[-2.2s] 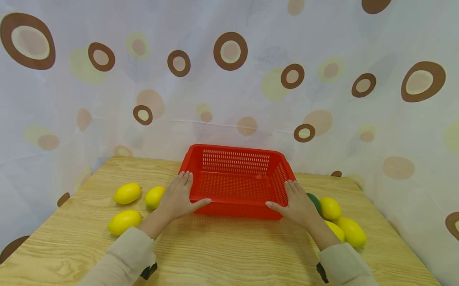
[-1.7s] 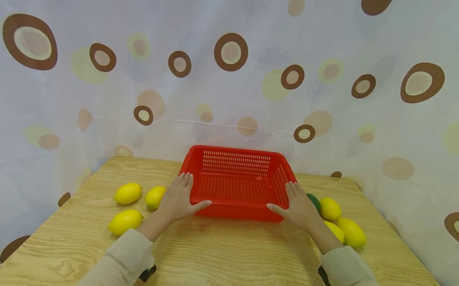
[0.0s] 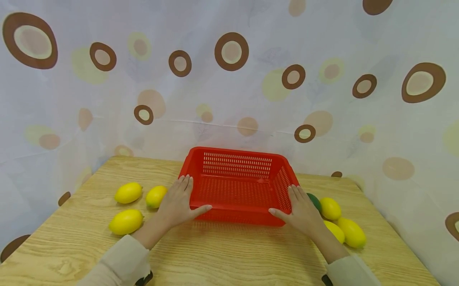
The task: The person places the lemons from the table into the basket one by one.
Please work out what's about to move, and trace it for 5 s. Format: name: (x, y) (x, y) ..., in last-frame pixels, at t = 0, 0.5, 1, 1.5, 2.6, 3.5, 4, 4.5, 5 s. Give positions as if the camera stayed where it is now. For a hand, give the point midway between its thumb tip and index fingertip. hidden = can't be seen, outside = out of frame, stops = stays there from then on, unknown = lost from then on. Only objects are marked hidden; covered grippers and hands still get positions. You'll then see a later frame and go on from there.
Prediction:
red plastic basket: (237, 188) (238, 189) (237, 191) (237, 192) hidden (238, 197) stops

